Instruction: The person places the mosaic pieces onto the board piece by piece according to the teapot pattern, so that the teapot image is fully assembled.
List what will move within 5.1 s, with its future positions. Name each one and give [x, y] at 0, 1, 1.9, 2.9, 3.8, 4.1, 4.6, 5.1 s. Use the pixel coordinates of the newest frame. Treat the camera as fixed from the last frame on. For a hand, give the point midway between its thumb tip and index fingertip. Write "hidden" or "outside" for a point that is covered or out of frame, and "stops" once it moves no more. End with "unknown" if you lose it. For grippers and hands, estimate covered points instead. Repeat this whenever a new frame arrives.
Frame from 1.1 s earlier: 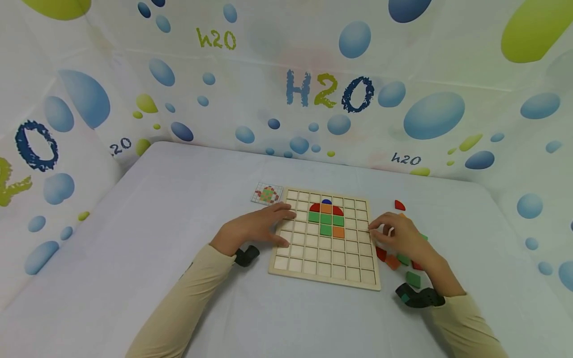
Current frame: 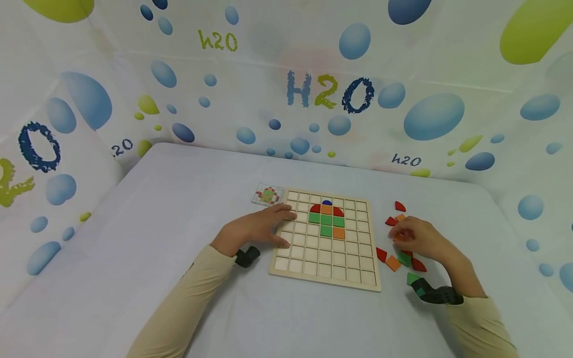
orange square tile: hidden [396, 237] [380, 236] [351, 233] [323, 232] [318, 230] stops
right hand: [384, 242] [385, 241] [370, 237] [340, 236] [313, 236] [309, 235] [307, 232] [312, 232]

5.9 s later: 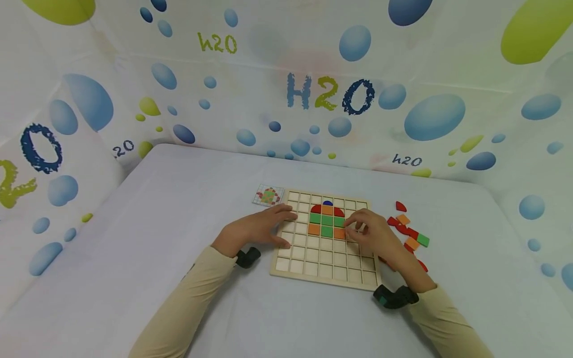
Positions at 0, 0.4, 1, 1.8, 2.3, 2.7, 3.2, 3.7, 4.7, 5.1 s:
red quarter-circle tile: [392, 221] [392, 221] [392, 221] [384, 221] [381, 222] [382, 222] [376, 221] [364, 226] [350, 222] [350, 224]
right hand: [338, 230] [355, 221] [376, 222] [371, 227] [371, 226] [372, 225] [366, 224] [353, 229] [344, 227] [343, 227]

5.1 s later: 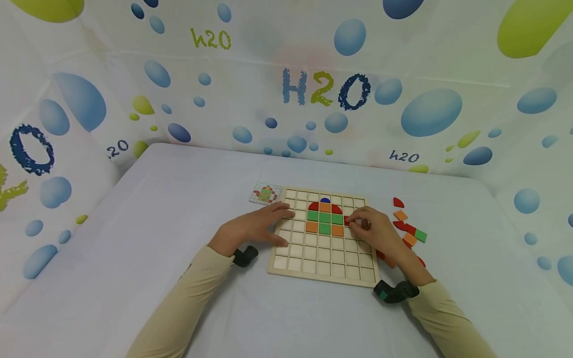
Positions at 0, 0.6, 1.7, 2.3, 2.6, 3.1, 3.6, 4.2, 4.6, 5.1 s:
red quarter-circle tile: [398, 225] [398, 225] [398, 225] [398, 225] [398, 220] [391, 221] [391, 219] [385, 219] [375, 222] [365, 231]
right hand: [341, 224] [354, 221] [383, 212] [389, 220] [391, 224] [383, 222] [379, 221] [373, 223] [363, 226] [355, 236]

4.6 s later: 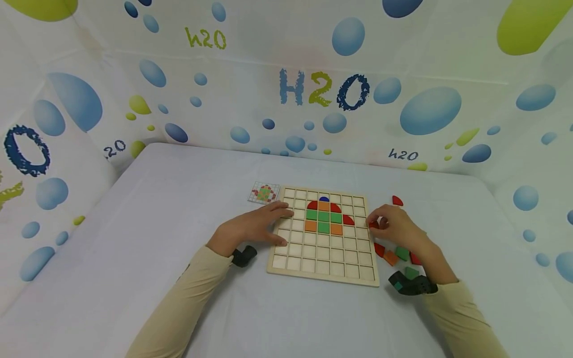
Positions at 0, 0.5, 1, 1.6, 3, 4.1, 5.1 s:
red quarter-circle tile: [373, 225] [363, 234] stops
red quarter-circle tile: [380, 250] [380, 250] [380, 250] [380, 250] [382, 244] [366, 246] [363, 244]
right hand: [362, 228] [352, 238] [354, 236] [357, 233] [373, 247] [357, 251] [359, 243]

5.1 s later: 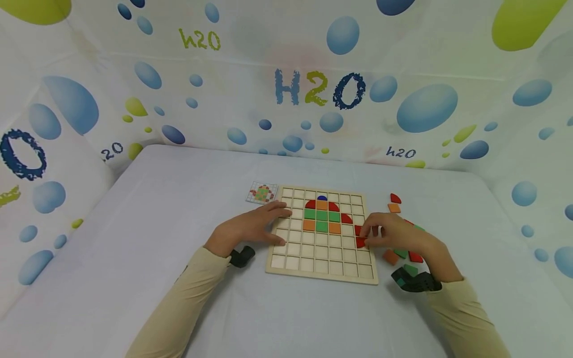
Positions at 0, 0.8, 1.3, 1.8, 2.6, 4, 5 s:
green square tile: [419, 229] [419, 229] [419, 229] [418, 229] [416, 229] [385, 232] [353, 239]
right hand: [357, 242] [381, 231] [403, 230] [407, 232] [405, 233] [375, 235] [343, 245]

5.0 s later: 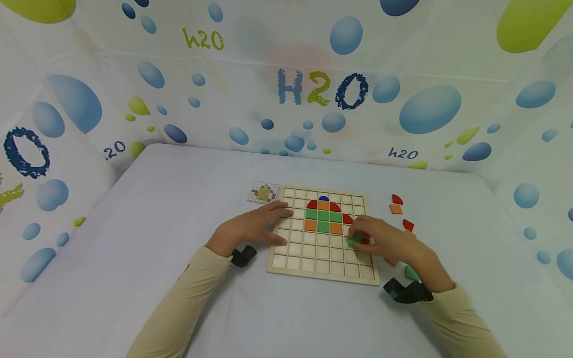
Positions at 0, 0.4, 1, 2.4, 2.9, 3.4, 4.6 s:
green square tile: [355, 240] [347, 241] [340, 241] stops
orange square tile: [396, 209] [396, 209] [396, 209] [396, 209] [396, 209] [396, 210] [380, 219]
right hand: [345, 245] [337, 248] [334, 247] [365, 225] [376, 218] [383, 214] [369, 221]

